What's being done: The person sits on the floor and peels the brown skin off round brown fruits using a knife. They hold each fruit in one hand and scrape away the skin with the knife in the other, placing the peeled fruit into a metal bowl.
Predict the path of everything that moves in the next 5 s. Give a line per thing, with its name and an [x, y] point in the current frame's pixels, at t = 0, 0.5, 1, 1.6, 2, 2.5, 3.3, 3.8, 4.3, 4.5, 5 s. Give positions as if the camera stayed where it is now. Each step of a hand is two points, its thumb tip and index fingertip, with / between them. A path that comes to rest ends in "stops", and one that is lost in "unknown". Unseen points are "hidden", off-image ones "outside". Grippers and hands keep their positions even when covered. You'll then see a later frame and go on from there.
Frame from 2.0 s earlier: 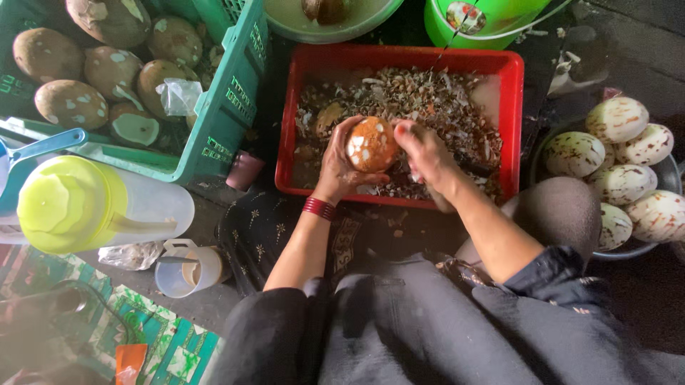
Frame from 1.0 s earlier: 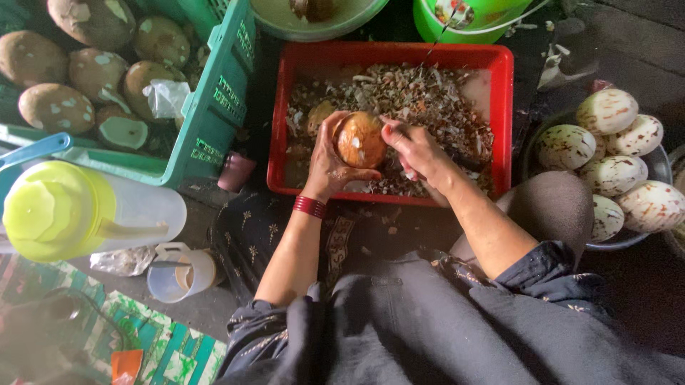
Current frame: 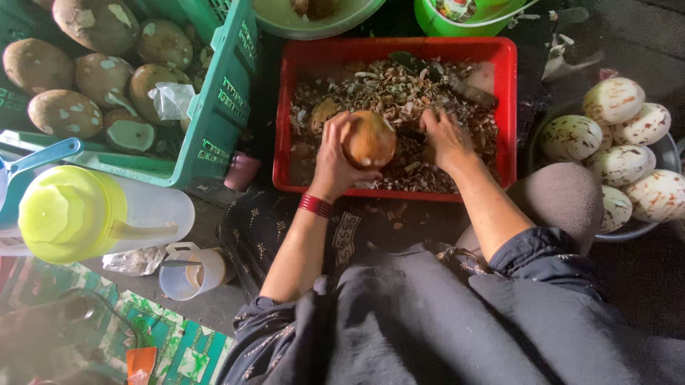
small dark-handled peeler knife: [415, 135] [426, 141] [441, 94] [393, 96] [384, 100] [374, 112] [378, 107] [345, 131] [345, 129] [379, 100] [355, 124]
left hand: [383, 176]/[357, 116] [376, 175]/[341, 113] [381, 171]/[341, 109] [383, 173]/[342, 110] [392, 168]/[349, 107] [383, 158]/[355, 120] [389, 166]/[352, 113] [386, 155]/[360, 116] [382, 156]/[355, 111] [387, 170]/[363, 119] [383, 151]/[363, 113]
right hand: [442, 147]/[427, 126] [453, 147]/[436, 128] [428, 109]/[433, 112] [392, 124]/[381, 118] [382, 122]/[374, 123] [373, 132]/[370, 130] [383, 124]/[375, 122] [364, 141]/[364, 132] [371, 136]/[374, 132] [378, 118]/[368, 124] [374, 128]/[376, 131]

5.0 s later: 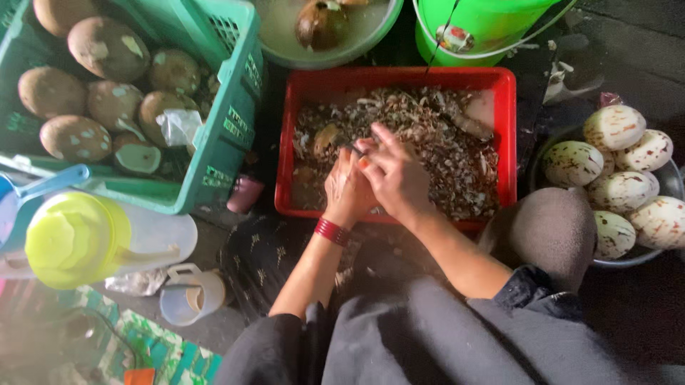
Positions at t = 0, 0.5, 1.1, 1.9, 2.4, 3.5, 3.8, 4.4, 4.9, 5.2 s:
small dark-handled peeler knife: [358, 153] [349, 163] [392, 143] [383, 135] [394, 130] [355, 153] [352, 157] [380, 140] [393, 144] [349, 165]
left hand: [385, 175]/[365, 139] [387, 174]/[361, 131] [391, 196]/[371, 141] [386, 195]/[367, 142] [388, 194]/[360, 132] [382, 175]/[363, 132] [384, 185]/[370, 138] [389, 185]/[366, 137] [382, 193]/[369, 138] [381, 174]/[360, 132]
right hand: [376, 153]/[378, 155] [382, 160]/[378, 159] [388, 140]/[379, 143] [373, 140]/[365, 141] [396, 129]/[383, 131] [377, 157]/[376, 156] [376, 160]/[374, 154] [374, 144]/[373, 144] [390, 136]/[382, 141] [367, 173]/[368, 163]

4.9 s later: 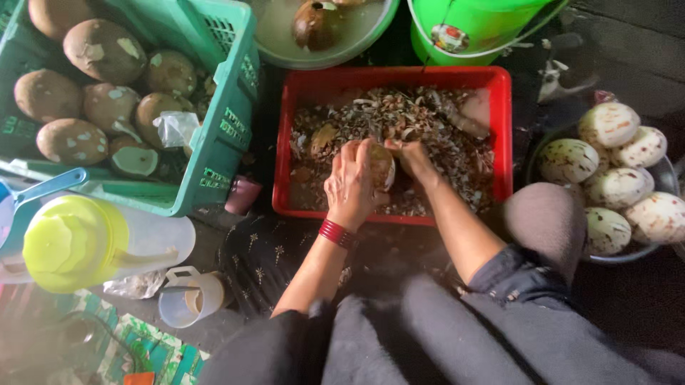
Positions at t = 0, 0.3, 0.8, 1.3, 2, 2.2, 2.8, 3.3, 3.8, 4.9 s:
round brown fruit (shelled coconut): [378, 167] [363, 162] [369, 161] [377, 165] [365, 161] [378, 166] [370, 163] stops
small dark-handled peeler knife: [390, 144] [347, 166] [378, 133] [389, 137] [338, 161] [388, 134] [374, 138] [381, 135] [356, 155] [380, 130]
left hand: [380, 193]/[366, 139] [378, 174]/[357, 133] [384, 183]/[362, 140] [383, 193]/[366, 138] [384, 176]/[363, 133] [383, 194]/[369, 138] [382, 177]/[363, 140] [386, 186]/[359, 131] [386, 180]/[365, 141] [383, 186]/[363, 144]
right hand: [387, 136]/[379, 142] [365, 173]/[365, 163] [376, 146]/[373, 154] [387, 132]/[379, 137] [365, 161]/[366, 145] [387, 134]/[376, 142] [375, 144]/[377, 129] [392, 152]/[384, 154] [371, 153]/[376, 155] [380, 141]/[382, 138]

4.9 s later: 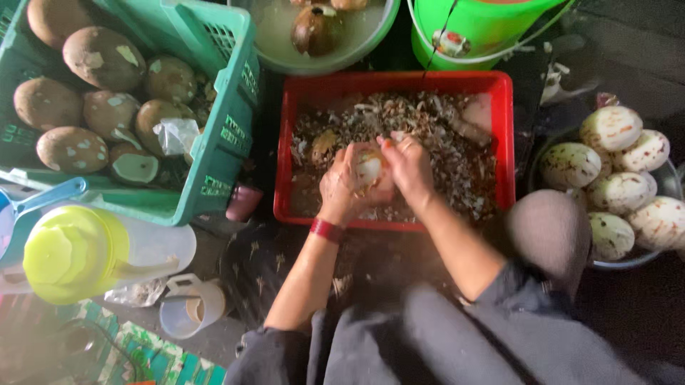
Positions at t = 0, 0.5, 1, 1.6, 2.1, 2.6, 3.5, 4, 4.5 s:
small dark-handled peeler knife: [382, 137] [381, 140] [359, 167] [387, 140] [397, 124] [384, 141] [392, 140] [392, 141] [344, 168]
left hand: [385, 193]/[365, 152] [386, 193]/[366, 147] [382, 182]/[357, 140] [388, 193]/[364, 145] [393, 196]/[359, 148] [392, 189]/[359, 144] [392, 196]/[362, 152] [389, 201]/[352, 145] [385, 184]/[361, 144]
right hand: [383, 148]/[384, 145] [386, 152]/[385, 148] [373, 167]/[370, 160] [382, 149]/[379, 151] [406, 134]/[390, 137] [385, 147]/[380, 148] [381, 151]/[377, 151] [392, 154]/[390, 157] [368, 167]/[371, 156]

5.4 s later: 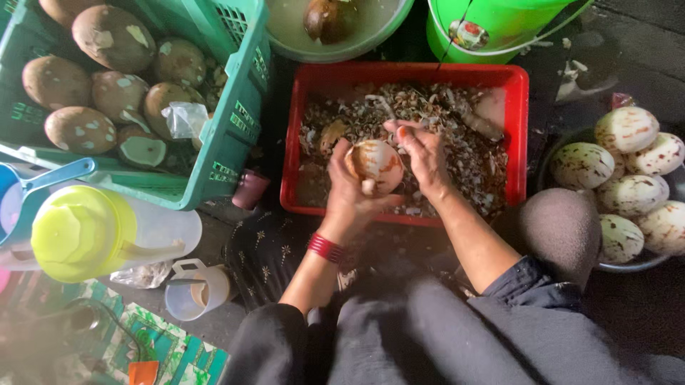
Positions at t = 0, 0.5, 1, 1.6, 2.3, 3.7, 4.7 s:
small dark-handled peeler knife: [392, 118] [379, 122] [384, 136] [377, 144] [386, 131] [371, 151] [379, 132]
left hand: [398, 200]/[349, 140] [392, 197]/[356, 139] [389, 185]/[367, 143] [396, 193]/[377, 142] [394, 186]/[375, 141] [398, 181]/[375, 137] [394, 187]/[371, 139]
right hand: [401, 135]/[389, 132] [399, 141]/[388, 138] [380, 145]/[373, 144] [386, 145]/[385, 145] [388, 139]/[380, 148] [387, 149]/[386, 141] [389, 137]/[389, 128]

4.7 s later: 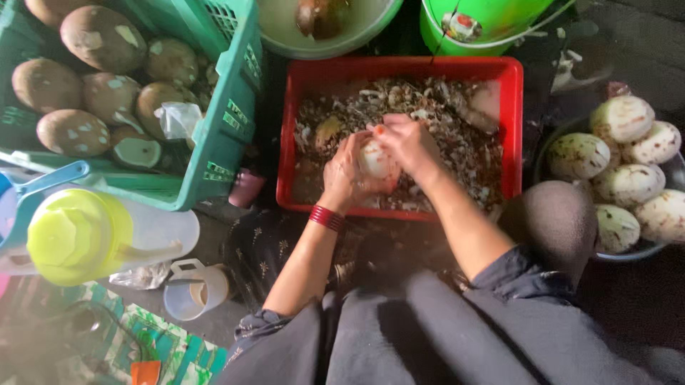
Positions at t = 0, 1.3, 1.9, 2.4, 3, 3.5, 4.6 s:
small dark-handled peeler knife: [375, 127] [377, 123] [399, 127] [359, 150] [397, 132] [384, 122] [377, 132]
left hand: [392, 182]/[367, 135] [393, 186]/[370, 135] [390, 188]/[373, 134] [376, 158]/[369, 132] [382, 174]/[376, 127] [392, 180]/[369, 136] [391, 183]/[371, 136]
right hand: [385, 132]/[385, 123] [381, 127]/[377, 128] [397, 131]/[386, 134] [382, 144]/[390, 121] [398, 122]/[390, 122] [382, 126]/[379, 135] [385, 139]/[381, 136]

